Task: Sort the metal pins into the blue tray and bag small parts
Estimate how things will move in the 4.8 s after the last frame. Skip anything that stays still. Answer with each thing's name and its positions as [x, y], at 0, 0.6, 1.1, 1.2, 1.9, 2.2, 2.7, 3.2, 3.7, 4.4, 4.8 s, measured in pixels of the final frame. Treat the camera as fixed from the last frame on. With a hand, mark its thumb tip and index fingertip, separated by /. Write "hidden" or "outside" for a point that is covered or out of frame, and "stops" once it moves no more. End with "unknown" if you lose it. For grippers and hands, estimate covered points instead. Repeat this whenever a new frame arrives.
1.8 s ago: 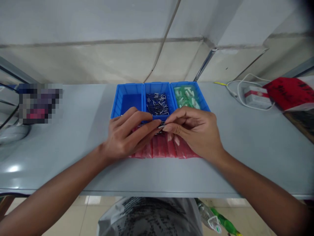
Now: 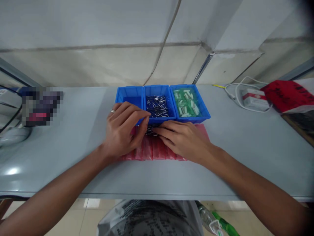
small metal pin: hidden hidden hidden hidden hidden hidden hidden [165, 124] [160, 129] [159, 126] [160, 125]
left hand: [148, 120]/[150, 118] [155, 127]/[156, 124] [152, 127]/[151, 126] [150, 126]/[151, 128] [145, 118]/[147, 120] [148, 118]/[152, 114] [149, 121]/[153, 117] [158, 137]/[162, 133] [155, 132]/[157, 128] [152, 127]/[149, 129] [154, 129]/[153, 126]
right hand: [163, 134]/[153, 132] [165, 128]/[161, 124] [168, 128]/[170, 122] [167, 128]/[169, 123] [180, 109]/[177, 102] unknown

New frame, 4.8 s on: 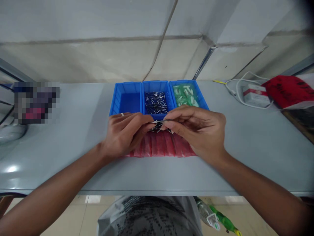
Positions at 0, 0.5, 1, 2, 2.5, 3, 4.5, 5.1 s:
left hand: [153, 125]/[152, 122] [152, 125]/[150, 126] [144, 120]/[141, 128] [147, 121]/[143, 128] [151, 125]/[151, 124] [152, 124]/[149, 121] unknown
right hand: [167, 124]/[167, 119] [166, 126]/[168, 121] [177, 109]/[175, 96] [165, 123]/[159, 125] [166, 123]/[168, 119] [169, 122]/[172, 116] [170, 119]/[164, 109] [165, 125]/[151, 124]

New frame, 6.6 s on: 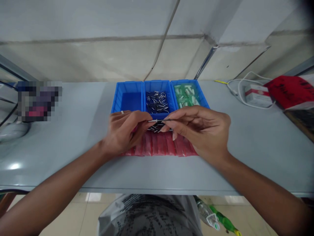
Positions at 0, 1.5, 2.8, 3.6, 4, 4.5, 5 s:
left hand: [152, 123]/[149, 120] [147, 116]/[144, 122] [152, 120]/[155, 110] [151, 122]/[152, 122] [151, 123]/[151, 126] [151, 125]/[152, 124] [152, 127]/[152, 127]
right hand: [169, 124]/[170, 118] [179, 108]/[180, 93] [169, 123]/[161, 121] [170, 123]/[175, 108] [167, 126]/[168, 117] stops

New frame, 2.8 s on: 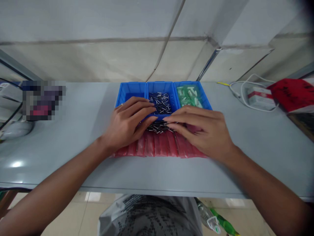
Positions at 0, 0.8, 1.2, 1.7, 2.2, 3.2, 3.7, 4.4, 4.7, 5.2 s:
left hand: [155, 121]/[158, 111] [154, 123]/[155, 123] [155, 124]/[154, 126] [154, 126]/[156, 125] [155, 127]/[156, 128] [144, 115]/[147, 123] [144, 115]/[145, 124] [158, 128]/[160, 123] [154, 123]/[153, 123] [157, 125]/[154, 126]
right hand: [172, 124]/[164, 122] [174, 125]/[180, 110] [171, 127]/[173, 118] [173, 126]/[174, 120] [172, 127]/[174, 120] [173, 120]/[169, 111] [165, 132]/[154, 130] [168, 126]/[165, 121] [170, 125]/[172, 120] [171, 125]/[171, 121]

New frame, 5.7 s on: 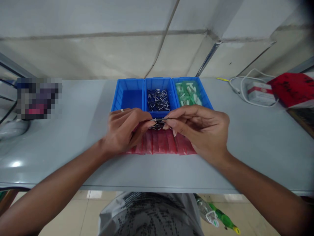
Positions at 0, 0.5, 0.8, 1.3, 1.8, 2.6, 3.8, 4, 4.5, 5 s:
left hand: [154, 122]/[150, 121] [156, 125]/[151, 122] [155, 124]/[148, 127] [150, 130]/[146, 134] [152, 128]/[146, 135] [158, 131]/[161, 123] [154, 123]/[149, 124] [157, 126]/[151, 120] [157, 127]/[152, 123] [149, 116]/[151, 112]
right hand: [169, 122]/[170, 116] [168, 122]/[170, 116] [165, 128]/[167, 118] [172, 117]/[163, 106] [162, 129]/[153, 129] [160, 131]/[164, 109] [167, 124]/[170, 119] [168, 122]/[170, 118] [168, 122]/[170, 117] [162, 132]/[149, 132]

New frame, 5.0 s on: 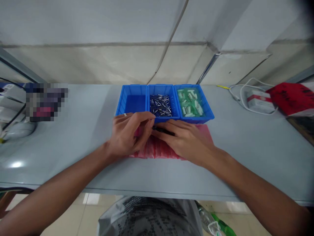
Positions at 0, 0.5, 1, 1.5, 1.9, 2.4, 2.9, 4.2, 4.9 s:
left hand: [152, 121]/[154, 118] [153, 124]/[155, 121] [161, 130]/[161, 123] [160, 129]/[158, 123] [157, 128]/[157, 125] [150, 124]/[151, 126] [154, 126]/[150, 132] [155, 125]/[153, 125] [160, 128]/[154, 124]
right hand: [164, 137]/[151, 136] [166, 134]/[153, 138] [171, 125]/[170, 123] [171, 125]/[173, 121] [172, 126]/[175, 122] [173, 122]/[166, 113] [166, 132]/[154, 134] [172, 126]/[177, 120] [173, 125]/[177, 120]

